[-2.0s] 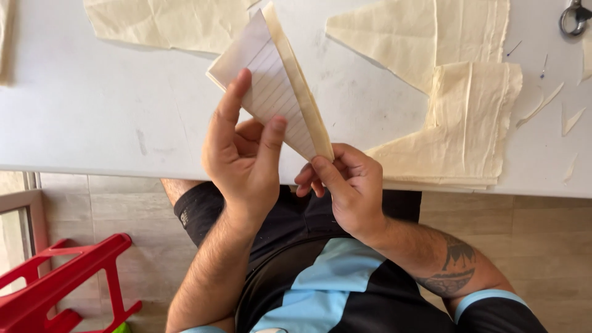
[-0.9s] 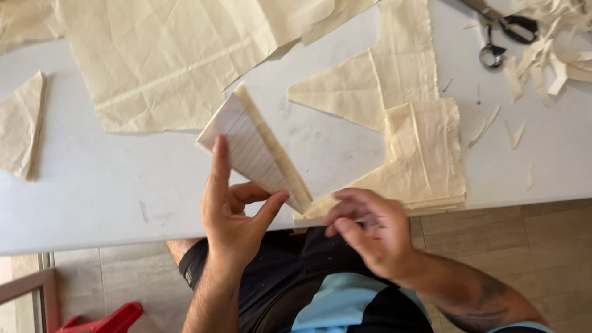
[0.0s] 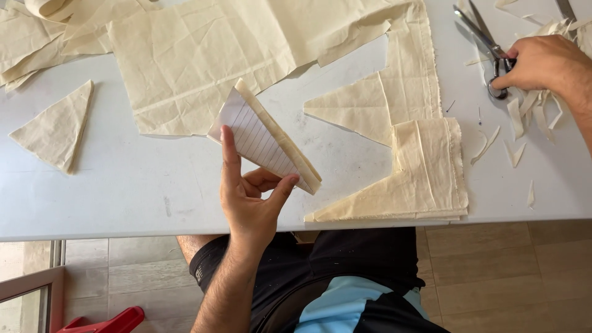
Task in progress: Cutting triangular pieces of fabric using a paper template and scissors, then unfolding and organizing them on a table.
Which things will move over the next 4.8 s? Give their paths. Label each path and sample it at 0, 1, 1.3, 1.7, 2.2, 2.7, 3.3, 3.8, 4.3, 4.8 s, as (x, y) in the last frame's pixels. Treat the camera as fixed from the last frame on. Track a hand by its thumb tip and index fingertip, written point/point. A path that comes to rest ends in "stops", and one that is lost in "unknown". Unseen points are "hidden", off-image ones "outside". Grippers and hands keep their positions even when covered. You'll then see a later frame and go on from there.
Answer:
lined paper template: (254, 139) (246, 139) (225, 137) (230, 140) (235, 138) (240, 138) (245, 139) (247, 138) (251, 138) (257, 140)
black-handled scissors: (495, 51) (459, 80) (375, 184) (332, 200) (339, 203) (342, 209) (340, 206) (339, 203) stops
folded stack of cream fabric triangles: (276, 136) (270, 133) (249, 127) (254, 126) (261, 127) (266, 127) (268, 129) (270, 128) (273, 128) (279, 129)
left hand: (297, 177)/(223, 130) (295, 174)/(214, 131) (282, 171)/(190, 135) (295, 171)/(199, 148) (299, 172)/(204, 145) (300, 172)/(209, 143) (303, 173)/(216, 144) (306, 172)/(219, 140) (309, 173)/(221, 140) (316, 180)/(227, 144)
right hand: (495, 89)/(510, 54) (439, 130)/(427, 97) (377, 223)/(368, 202) (340, 234)/(343, 220) (345, 231)/(343, 216) (349, 232)/(351, 222) (347, 230)/(349, 220) (346, 228)/(344, 217) stops

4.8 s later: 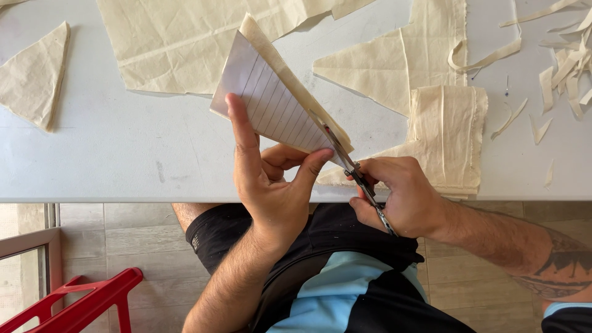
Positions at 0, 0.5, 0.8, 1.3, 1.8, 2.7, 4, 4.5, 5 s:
lined paper template: (265, 100) (266, 99) (274, 101) (273, 102) (284, 104) (276, 114) (277, 112) (189, 110) (201, 118)
black-handled scissors: (355, 172) (357, 177) (358, 173) (358, 179) (363, 176) (353, 190) (346, 191) (354, 190) (351, 193)
folded stack of cream fabric triangles: (292, 87) (293, 85) (300, 86) (301, 87) (311, 86) (301, 100) (298, 99) (301, 102) (290, 104)
left hand: (331, 150)/(230, 103) (332, 149)/(228, 102) (336, 151)/(238, 103) (335, 154)/(240, 105) (343, 155)/(252, 105) (314, 149)/(232, 108) (266, 116)/(236, 94) (156, 89)/(152, 82) (281, 143)/(237, 95)
right hand: (356, 198)/(359, 190) (360, 198)/(358, 186) (357, 195)/(356, 183) (360, 197)/(363, 189) (363, 194)/(364, 186) (349, 207)/(349, 198) (340, 208)/(341, 196) (345, 204)/(347, 195) (343, 208)/(343, 198)

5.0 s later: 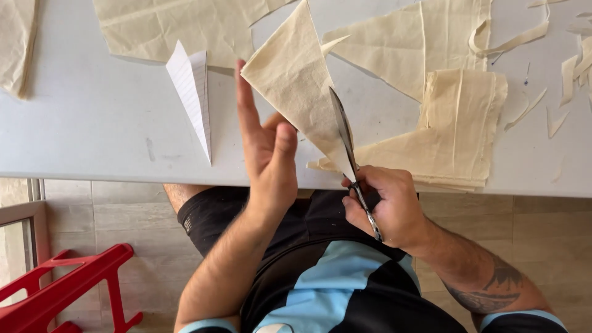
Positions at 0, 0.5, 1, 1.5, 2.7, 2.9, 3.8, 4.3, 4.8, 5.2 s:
black-handled scissors: (355, 183) (356, 189) (356, 196) (357, 199) (343, 200) (343, 200) (346, 199) stops
folded stack of cream fabric triangles: (296, 83) (300, 99) (309, 113) (305, 117) (308, 115) (306, 115) (313, 116) (326, 123) (327, 120) (330, 125)
left hand: (287, 128)/(236, 70) (320, 140)/(240, 86) (327, 155)/(236, 103) (328, 157)/(230, 101) (298, 140)/(236, 130) (297, 138)/(234, 126) (304, 140)/(243, 133) (312, 146)/(245, 140) (312, 149)/(247, 139) (315, 150)/(249, 146)
right hand: (346, 199)/(347, 189) (348, 204)/(359, 205) (343, 211)/(354, 205) (352, 212)/(360, 213) (328, 213)/(338, 208) (334, 210)/(340, 212) (339, 209)/(341, 213) (336, 209)/(345, 208) (337, 210)/(344, 209) (342, 207)/(353, 213)

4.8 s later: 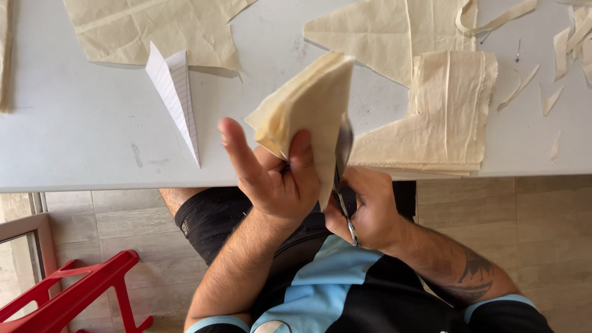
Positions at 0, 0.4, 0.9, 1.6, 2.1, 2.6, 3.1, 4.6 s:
black-handled scissors: (337, 187) (339, 188) (348, 187) (356, 185) (348, 180) (351, 182) (354, 182) (353, 169)
folded stack of cream fabric triangles: (310, 111) (313, 116) (324, 122) (332, 120) (327, 116) (336, 121) (344, 141) (335, 133)
left hand: (297, 142)/(226, 135) (301, 142)/(228, 142) (317, 151)/(253, 144) (330, 149)/(258, 124) (322, 108)/(253, 82) (331, 108)/(269, 88) (335, 127)/(273, 115) (334, 122)/(260, 102)
right hand: (329, 202)/(337, 201) (334, 199)/(345, 205) (334, 194)/(343, 202) (343, 195)/(356, 204) (336, 186)/(341, 191) (339, 189)/(347, 193) (334, 200)/(346, 193) (335, 181)/(343, 184)

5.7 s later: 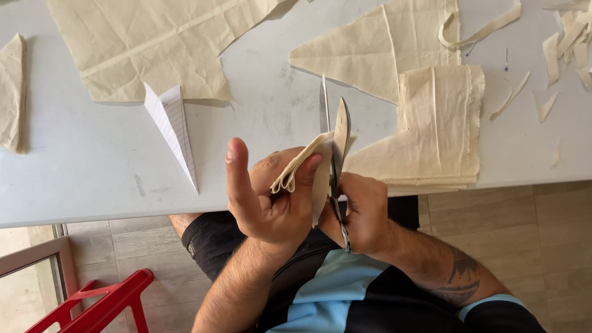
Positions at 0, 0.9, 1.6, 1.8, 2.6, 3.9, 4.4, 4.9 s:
black-handled scissors: (334, 185) (313, 162) (435, 68) (468, 35) (445, 38) stops
folded stack of cream fabric triangles: (310, 166) (289, 152) (250, 136) (262, 118) (279, 123) (240, 140) (262, 145) (255, 147)
left hand: (311, 153)/(232, 149) (289, 140)/(208, 129) (241, 105)/(181, 75) (246, 79)/(212, 49) (247, 72)/(239, 42) (222, 140)/(209, 88) (253, 141)/(234, 94) (263, 134)/(240, 97)
right hand: (326, 196)/(333, 204) (306, 181)/(314, 184) (399, 105)/(430, 63) (436, 88)/(473, 30) (330, 162)/(324, 121) (333, 118)/(335, 105) (269, 163)/(280, 141) (325, 117)/(335, 133)

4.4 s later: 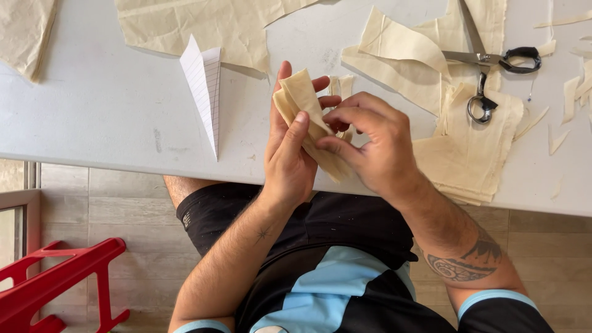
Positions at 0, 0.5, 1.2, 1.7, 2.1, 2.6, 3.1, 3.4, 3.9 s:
folded stack of cream fabric triangles: (307, 118) (294, 121) (229, 182) (199, 198) (167, 170) (229, 176) (211, 160) (197, 155) (280, 165)
cream fabric triangle: hidden (343, 103) (288, 48) (173, 46) (75, 44) stops
left hand: (302, 111)/(287, 64) (309, 108)/(290, 69) (215, 167)/(212, 133) (174, 190)/(180, 150) (156, 171)/(148, 132) (192, 161)/(198, 134) (179, 167)/(197, 124) (176, 170)/(184, 133) (264, 197)/(266, 151)
right hand: (312, 137)/(325, 118) (368, 105)/(375, 123) (294, 17)/(303, 27) (111, 45)/(134, 53) (153, 194)/(160, 141) (236, 102)/(232, 102) unknown

